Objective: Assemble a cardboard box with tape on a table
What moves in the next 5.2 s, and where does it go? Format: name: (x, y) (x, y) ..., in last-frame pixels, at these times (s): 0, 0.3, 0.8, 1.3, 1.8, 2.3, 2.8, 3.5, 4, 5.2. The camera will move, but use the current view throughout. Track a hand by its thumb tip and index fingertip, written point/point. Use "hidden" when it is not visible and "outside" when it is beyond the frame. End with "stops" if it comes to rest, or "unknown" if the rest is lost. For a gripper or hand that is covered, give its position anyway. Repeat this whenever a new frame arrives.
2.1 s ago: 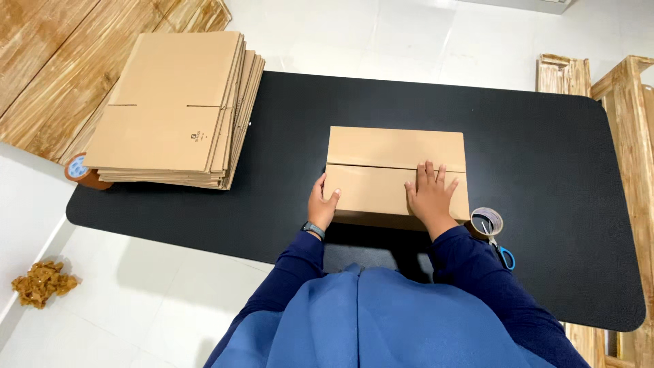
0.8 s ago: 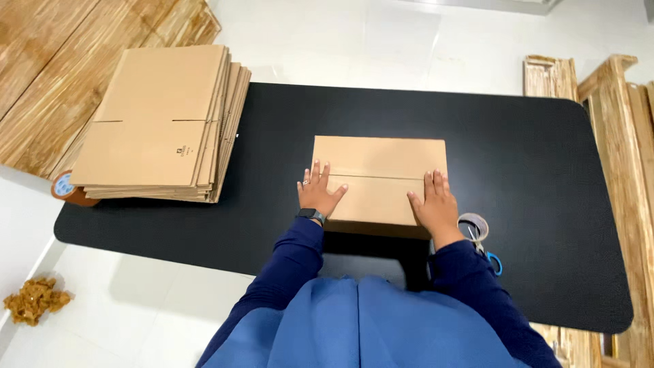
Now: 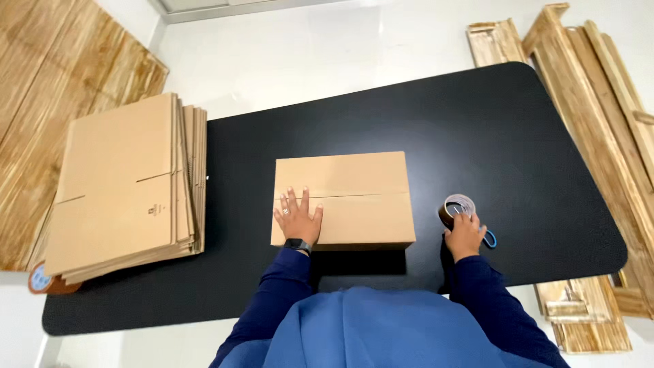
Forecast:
assembled cardboard box: (343, 199) (347, 207) (341, 220) (334, 218) stops
yellow-brown packing tape roll: (457, 211) (447, 175) (346, 190) (338, 190) (326, 189) (332, 187) (332, 188) (316, 185) stops
left hand: (321, 207)/(307, 190) (328, 213)/(313, 196) (339, 215)/(327, 186) (329, 191)/(330, 188) (343, 203)/(330, 201) (342, 202)/(336, 199) (340, 204)/(335, 200) (327, 195)/(316, 199) stops
right hand: (446, 231)/(454, 216) (443, 188)/(446, 187) (359, 205)/(358, 196) (353, 199)/(350, 171) (341, 197)/(340, 177) (342, 197)/(335, 187) (339, 192)/(339, 194) (339, 190)/(335, 175) (327, 194)/(324, 190) (342, 192)/(343, 193)

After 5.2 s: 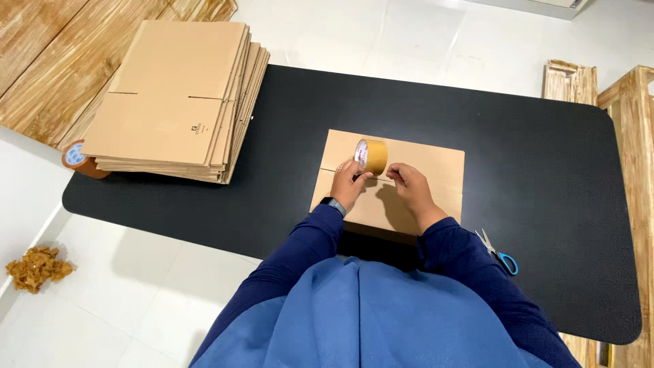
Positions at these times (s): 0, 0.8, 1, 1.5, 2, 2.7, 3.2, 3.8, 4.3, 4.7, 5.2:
yellow-brown packing tape roll: (371, 156) (371, 158) (370, 158) (369, 159) (368, 158) (369, 159) (369, 158) (373, 163) (374, 164) (369, 165) (361, 167)
left hand: (374, 175)/(362, 173) (373, 177)/(363, 175) (375, 178)/(364, 175) (373, 178)/(363, 176) (373, 177)/(361, 175) (374, 177)/(362, 174) (373, 177)/(363, 175) (372, 176)/(362, 173) (375, 177)/(362, 176) (367, 176)/(353, 163) (342, 165)/(340, 171)
right hand: (388, 173)/(389, 174) (378, 167)/(375, 162) (377, 162)/(377, 163) (377, 161)/(377, 161) (375, 170)/(373, 159) (375, 167)/(375, 163) (376, 160)/(376, 163) (383, 168)/(386, 169) (385, 171)/(384, 169) (367, 172)/(369, 172) (361, 191)/(368, 163)

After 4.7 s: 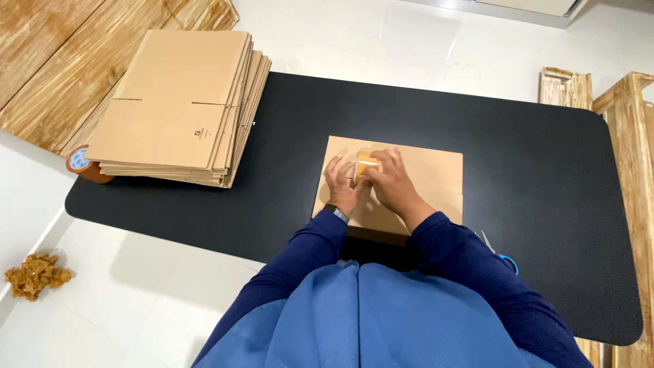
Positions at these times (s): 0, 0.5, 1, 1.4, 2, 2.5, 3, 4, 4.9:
yellow-brown packing tape roll: (369, 167) (362, 170) (346, 171) (336, 165) (346, 168) (345, 170) (343, 169) (380, 165) (430, 178)
left hand: (367, 178)/(353, 165) (343, 167)/(340, 173) (328, 168)/(326, 169) (319, 167)/(319, 168) (321, 172)/(320, 174) (321, 174)/(320, 174) (324, 179)/(313, 182) (346, 189)/(326, 170) (356, 187)/(333, 158)
right hand: (367, 174)/(369, 173) (361, 193)/(369, 165) (344, 194)/(353, 162) (334, 180)/(345, 149) (354, 170)/(349, 148) (354, 171)/(345, 150) (354, 172)/(346, 151) (391, 167)/(371, 147) (437, 182)/(421, 165)

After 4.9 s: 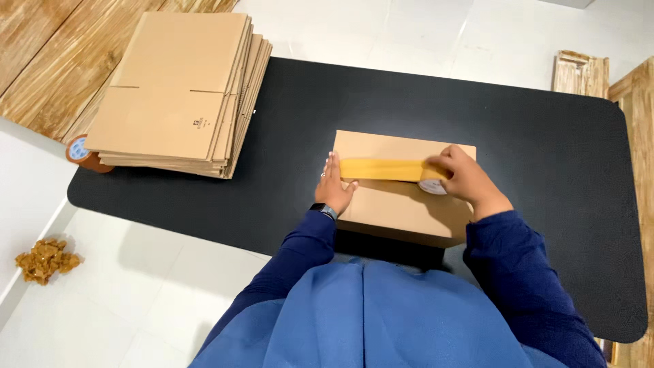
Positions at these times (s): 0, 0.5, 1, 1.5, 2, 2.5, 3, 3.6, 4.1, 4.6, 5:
assembled cardboard box: (402, 188) (403, 188) (403, 189) (404, 190) (406, 190) (384, 187) (375, 184) (372, 184) (377, 196) stops
yellow-brown packing tape roll: (435, 176) (444, 177) (491, 182) (500, 190) (492, 196) (459, 201) (439, 203) (450, 207) (444, 207) (458, 205) (465, 199)
blue-handled scissors: (493, 243) (493, 243) (493, 243) (493, 243) (493, 243) (493, 243) (493, 243) (494, 253) (496, 259) (473, 251) (458, 234)
left hand: (357, 184)/(334, 154) (356, 183)/(340, 157) (355, 184)/(340, 157) (354, 185)/(351, 163) (352, 179)/(349, 161) (387, 187)/(369, 162) (434, 212)/(434, 186) (449, 218)/(460, 191) (450, 199)/(464, 195) (458, 196)/(481, 182) (462, 192)/(486, 175)
right hand: (442, 181)/(426, 162) (456, 179)/(464, 150) (513, 181)/(493, 163) (516, 191)/(498, 174) (499, 196)/(491, 180) (472, 206)/(453, 188) (447, 209)/(438, 186) (489, 265)/(496, 257) (486, 277)/(502, 276) (460, 268)/(458, 257) (459, 238)/(445, 245)

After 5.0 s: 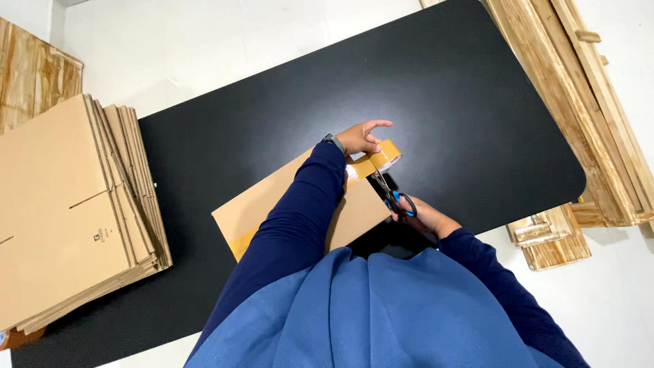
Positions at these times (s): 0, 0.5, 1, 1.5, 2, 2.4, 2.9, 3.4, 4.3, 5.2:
yellow-brown packing tape roll: (385, 155) (384, 153) (383, 151) (383, 150) (384, 133) (381, 126) (390, 131) (386, 145) stops
blue-handled scissors: (392, 195) (389, 188) (396, 185) (387, 177) (419, 182) stops
left hand: (379, 151)/(390, 124) (379, 149)/(388, 122) (379, 148)/(386, 120) (380, 148)/(384, 119) (380, 136)/(376, 107) (377, 133)/(365, 98) (329, 117)/(320, 100) (222, 248)/(197, 250) (241, 229)/(234, 223) (281, 206)/(238, 205)
right hand: (396, 196)/(390, 206) (388, 191)/(391, 200) (396, 188)/(401, 197) (388, 180)/(394, 188) (420, 192)/(431, 185) (393, 163)/(400, 155) (392, 145)/(389, 143) (365, 148)/(369, 136) (359, 157)/(355, 153) (340, 168)/(353, 143)

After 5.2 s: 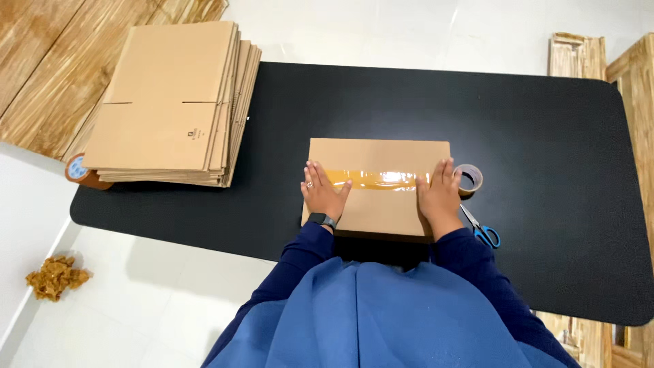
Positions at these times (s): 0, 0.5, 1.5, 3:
assembled cardboard box: (378, 188) (379, 189) (380, 187) (380, 79)
left hand: (351, 183)/(316, 165) (344, 180)/(314, 162) (330, 174)/(300, 156) (323, 96)/(312, 92)
right hand: (420, 178)/(442, 163) (429, 180)/(454, 157) (427, 183)/(458, 164) (433, 92)/(441, 90)

